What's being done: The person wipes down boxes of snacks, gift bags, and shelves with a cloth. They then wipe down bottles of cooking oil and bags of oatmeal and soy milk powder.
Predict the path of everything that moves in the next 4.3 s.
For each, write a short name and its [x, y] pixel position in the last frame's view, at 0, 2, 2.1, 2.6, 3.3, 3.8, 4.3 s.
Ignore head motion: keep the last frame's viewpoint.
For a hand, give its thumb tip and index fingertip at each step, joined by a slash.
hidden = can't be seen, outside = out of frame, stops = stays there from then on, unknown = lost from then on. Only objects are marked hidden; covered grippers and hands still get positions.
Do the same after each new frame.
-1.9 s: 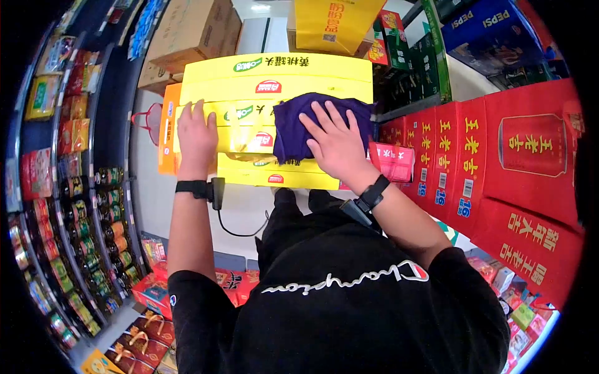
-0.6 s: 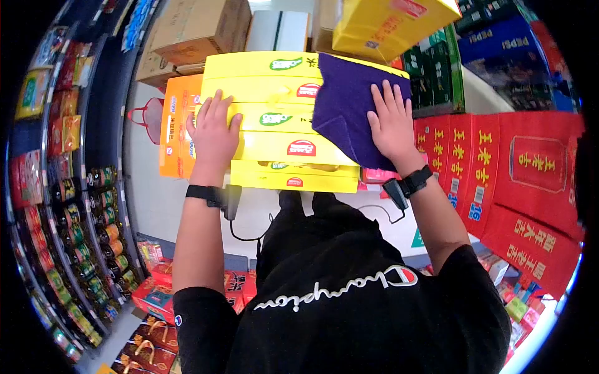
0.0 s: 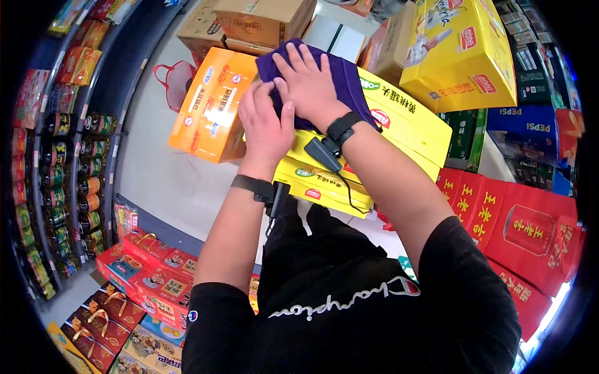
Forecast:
purple cloth: [316, 86] [306, 155] [307, 159] [277, 153] [168, 144] [178, 113] [199, 112]
left hand: [289, 101]/[272, 79] [292, 104]/[283, 79] [292, 104]/[283, 80] [270, 122]/[277, 102] [194, 271]/[198, 272] [160, 178]/[163, 182] [177, 124]/[179, 130]
right hand: [279, 76]/[279, 51] [266, 144]/[252, 139] [263, 144]/[249, 139] [278, 172]/[275, 166] [186, 107]/[186, 106] [193, 123]/[193, 121] [198, 137]/[195, 124]

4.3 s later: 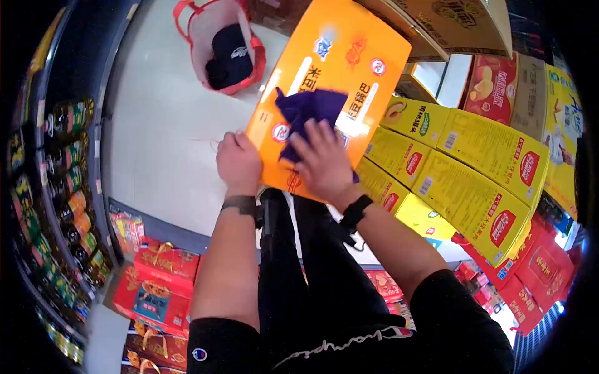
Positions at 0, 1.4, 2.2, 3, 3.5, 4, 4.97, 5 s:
purple cloth: [314, 122] [304, 160] [383, 56] [383, 88] [383, 102] [357, 100] [261, 102] [245, 102]
left hand: [241, 128]/[239, 138] [259, 118]/[252, 122] [264, 116]/[252, 124] [262, 117]/[251, 125] [262, 119]/[249, 124] [261, 122]/[247, 123] [239, 141]/[240, 136] [235, 146]/[238, 141]
right hand: [300, 163]/[292, 136] [306, 188]/[300, 163] [387, 51]/[400, 39] [337, 150]/[329, 148] [387, 80]/[382, 79] [333, 125]/[334, 120] [253, 154]/[247, 122] [245, 154]/[236, 126]

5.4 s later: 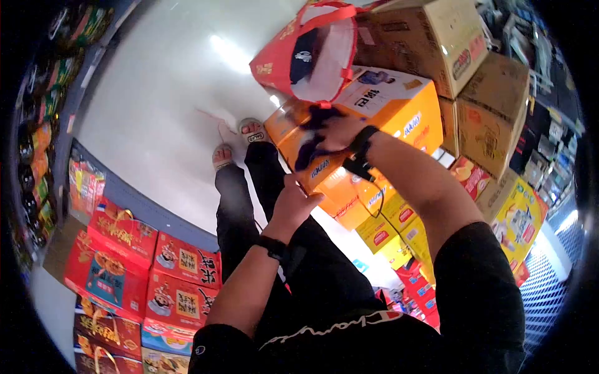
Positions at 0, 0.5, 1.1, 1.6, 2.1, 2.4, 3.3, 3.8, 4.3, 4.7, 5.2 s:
purple cloth: [318, 133] [347, 98] [304, 130] [371, 106] [188, 184] hidden hidden hidden hidden hidden hidden
left hand: [321, 191]/[300, 175] [321, 195]/[299, 177] [321, 193]/[300, 179] [301, 175]/[291, 168] [159, 303]/[162, 300] [150, 340]/[152, 332] unknown
right hand: [317, 141]/[319, 125] [338, 101]/[343, 94] [312, 136]/[312, 118] [360, 125]/[361, 119] [151, 170]/[152, 165] unknown

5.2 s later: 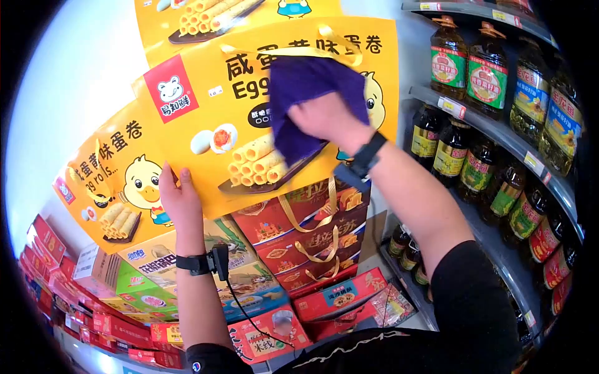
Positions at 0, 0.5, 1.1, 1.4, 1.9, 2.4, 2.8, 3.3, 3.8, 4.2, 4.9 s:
purple cloth: [314, 98] [378, 36] [269, 67] [267, 57] [219, 125] [233, 192] [354, 94] [374, 148] [226, 190] [201, 203] [157, 141]
left hand: [184, 167]/[170, 157] [184, 170]/[170, 164] [187, 168]/[172, 159] [187, 169]/[174, 158] [187, 172]/[172, 159] [165, 192]/[181, 183] [197, 197]/[190, 199] [202, 200]/[196, 207] [163, 249]/[160, 244] [98, 235]/[96, 231] [106, 238]/[105, 236]
right hand: [290, 102]/[279, 82] [358, 46]/[359, 42] [241, 73]/[234, 43] [234, 56]/[234, 39] [197, 149]/[203, 146] [214, 189]/[202, 174] [332, 107]/[335, 103] [351, 144]/[361, 129] [214, 206]/[210, 191] [190, 215]/[191, 212] [142, 149]/[149, 142]

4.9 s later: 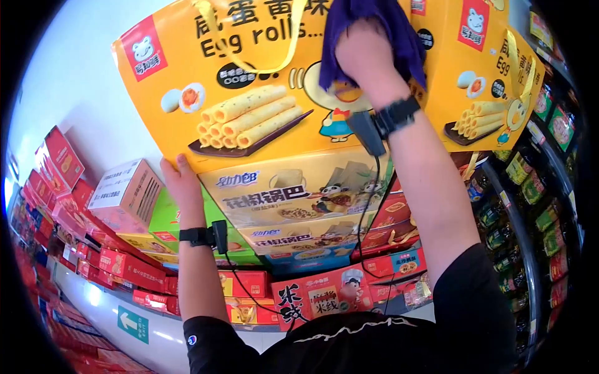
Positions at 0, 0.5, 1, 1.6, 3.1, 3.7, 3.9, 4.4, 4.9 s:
purple cloth: [373, 37] [281, 97] [252, 91] [158, 90] [323, 215] [382, 187] [352, 220] [406, 189] [436, 183]
left hand: [181, 151]/[176, 148] [180, 153]/[175, 149] [182, 153]/[177, 150] [182, 153]/[177, 151] [188, 156]/[178, 150] [191, 157]/[181, 153] [192, 160]/[182, 156] [340, 192]/[342, 163] [347, 172]/[347, 146]
right hand: [343, 35]/[347, 33] [272, 113]/[268, 105] [225, 95]/[218, 82] [156, 79]/[160, 70] [311, 213]/[307, 213] [371, 172]/[381, 158] [344, 209]/[354, 193] [396, 169]/[399, 170] [424, 178]/[428, 171]

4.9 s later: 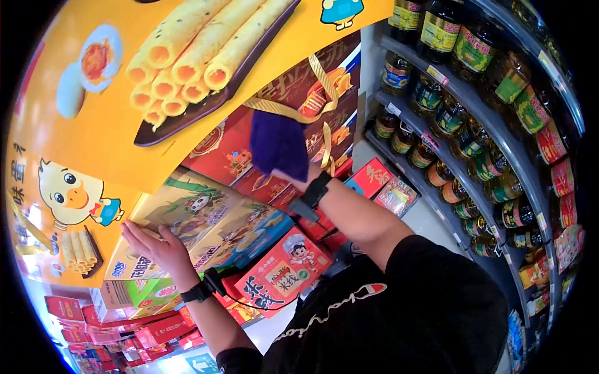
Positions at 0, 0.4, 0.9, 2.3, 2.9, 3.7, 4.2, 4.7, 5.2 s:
purple cloth: [279, 142] [348, 76] [334, 100] [163, 280] [236, 225] [186, 276] [250, 236] [204, 252] [195, 283]
left hand: [157, 223]/[129, 216] [156, 222]/[126, 216] [156, 224]/[127, 216] [118, 278]/[116, 268] [164, 254]/[160, 248] [167, 257]/[161, 251] [165, 261]/[164, 257] [162, 262]/[163, 258] [162, 257]/[160, 254]
right hand: [254, 149]/[256, 137] [328, 79]/[329, 66] [311, 93]/[307, 88] [157, 288]/[154, 282] [222, 226]/[224, 223] [193, 269]/[191, 263] [264, 211]/[247, 210] [195, 240]/[200, 235] [214, 275]/[202, 277]

